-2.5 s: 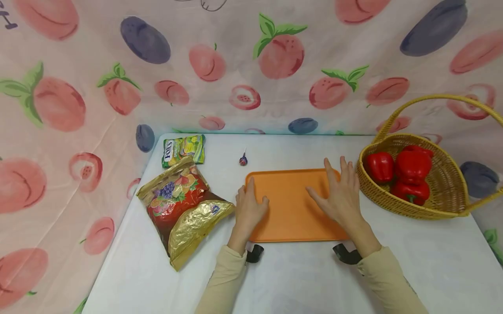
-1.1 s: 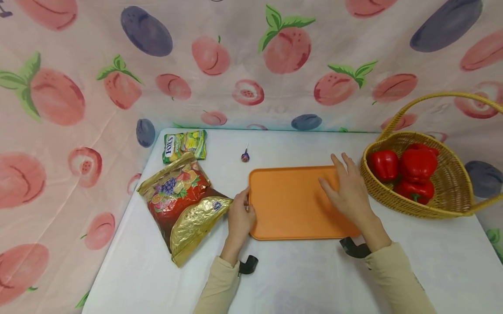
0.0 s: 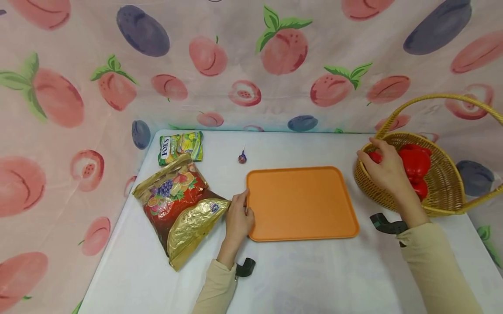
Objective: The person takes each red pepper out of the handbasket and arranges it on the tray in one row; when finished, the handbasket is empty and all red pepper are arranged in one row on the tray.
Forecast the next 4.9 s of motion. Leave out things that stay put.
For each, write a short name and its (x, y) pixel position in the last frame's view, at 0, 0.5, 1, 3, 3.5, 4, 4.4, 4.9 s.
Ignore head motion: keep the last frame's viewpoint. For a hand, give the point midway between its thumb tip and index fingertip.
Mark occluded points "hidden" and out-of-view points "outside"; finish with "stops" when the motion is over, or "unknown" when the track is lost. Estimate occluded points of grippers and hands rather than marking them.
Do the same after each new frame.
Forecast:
right hand: (366, 145) (374, 142) (398, 134) (418, 157) unknown

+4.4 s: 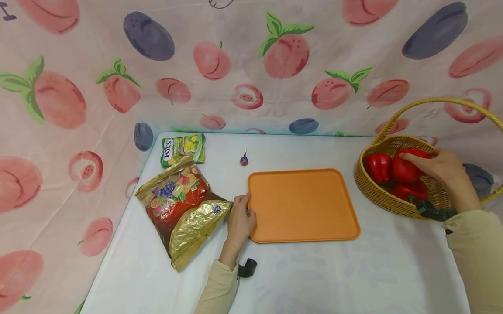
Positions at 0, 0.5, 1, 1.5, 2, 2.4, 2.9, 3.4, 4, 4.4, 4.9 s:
red bell pepper: (409, 166) (407, 167) (406, 167) (402, 167) (399, 167) (395, 166) (391, 166) (387, 165) (382, 163) (381, 162) (374, 162)
right hand: (420, 157) (421, 156) (419, 157) (412, 158) (408, 156) (405, 156) (400, 156) (395, 154) (390, 153) (388, 152) (379, 151)

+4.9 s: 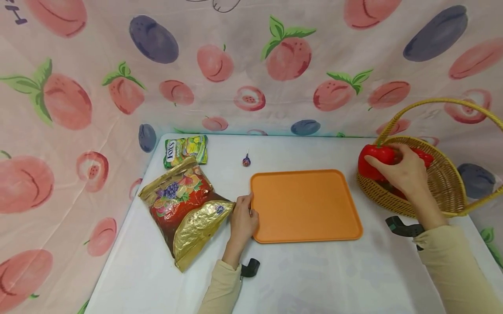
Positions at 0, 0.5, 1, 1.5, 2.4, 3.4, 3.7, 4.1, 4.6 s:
red bell pepper: (376, 162) (368, 161) (357, 161) (344, 164) (315, 170) (295, 174) (291, 175) (280, 175) (272, 176)
right hand: (380, 151) (373, 150) (362, 151) (347, 156) (318, 162) (297, 168) (293, 168) (281, 171) (273, 172)

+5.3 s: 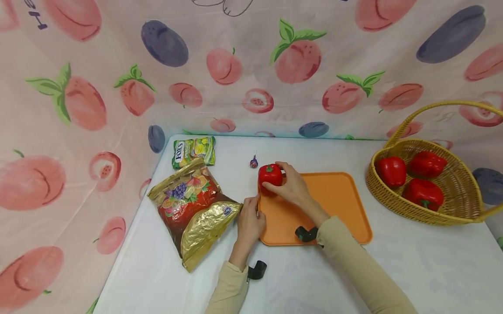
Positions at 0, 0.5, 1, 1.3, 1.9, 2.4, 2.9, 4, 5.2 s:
right hand: (271, 173) (272, 173) (272, 173) (272, 173) (271, 175) (272, 175) (271, 177) (279, 173) (317, 158)

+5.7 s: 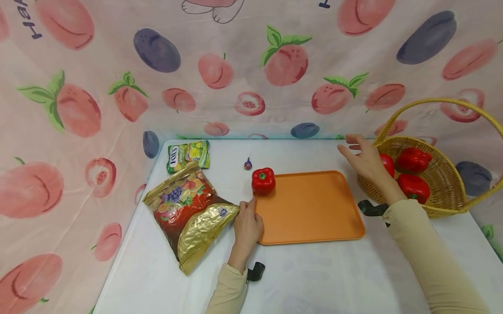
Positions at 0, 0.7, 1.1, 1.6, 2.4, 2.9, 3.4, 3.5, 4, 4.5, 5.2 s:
red bell pepper: (384, 166) (384, 166) (378, 168) (380, 168) (384, 162) (387, 159) (388, 155) (387, 154) (369, 153) (342, 159) (310, 169)
right hand: (343, 142) (380, 147) (377, 158) (381, 157) (392, 153) (395, 151) (395, 149) (393, 149) (374, 150) (346, 159) (315, 168)

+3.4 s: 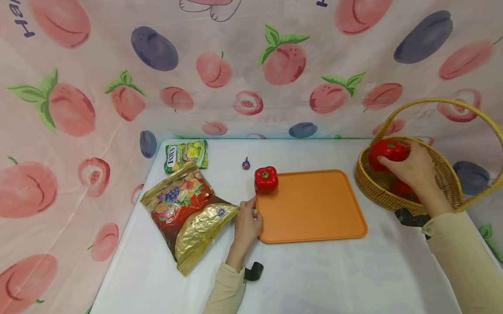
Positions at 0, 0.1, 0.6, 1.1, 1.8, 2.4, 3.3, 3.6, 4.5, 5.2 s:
red bell pepper: (386, 154) (385, 153) (367, 152) (340, 159) (309, 168) (295, 175) (289, 175) stops
right hand: (393, 148) (391, 148) (372, 149) (344, 158) (313, 167) (299, 175) (295, 177) (294, 178) (303, 171) (318, 160)

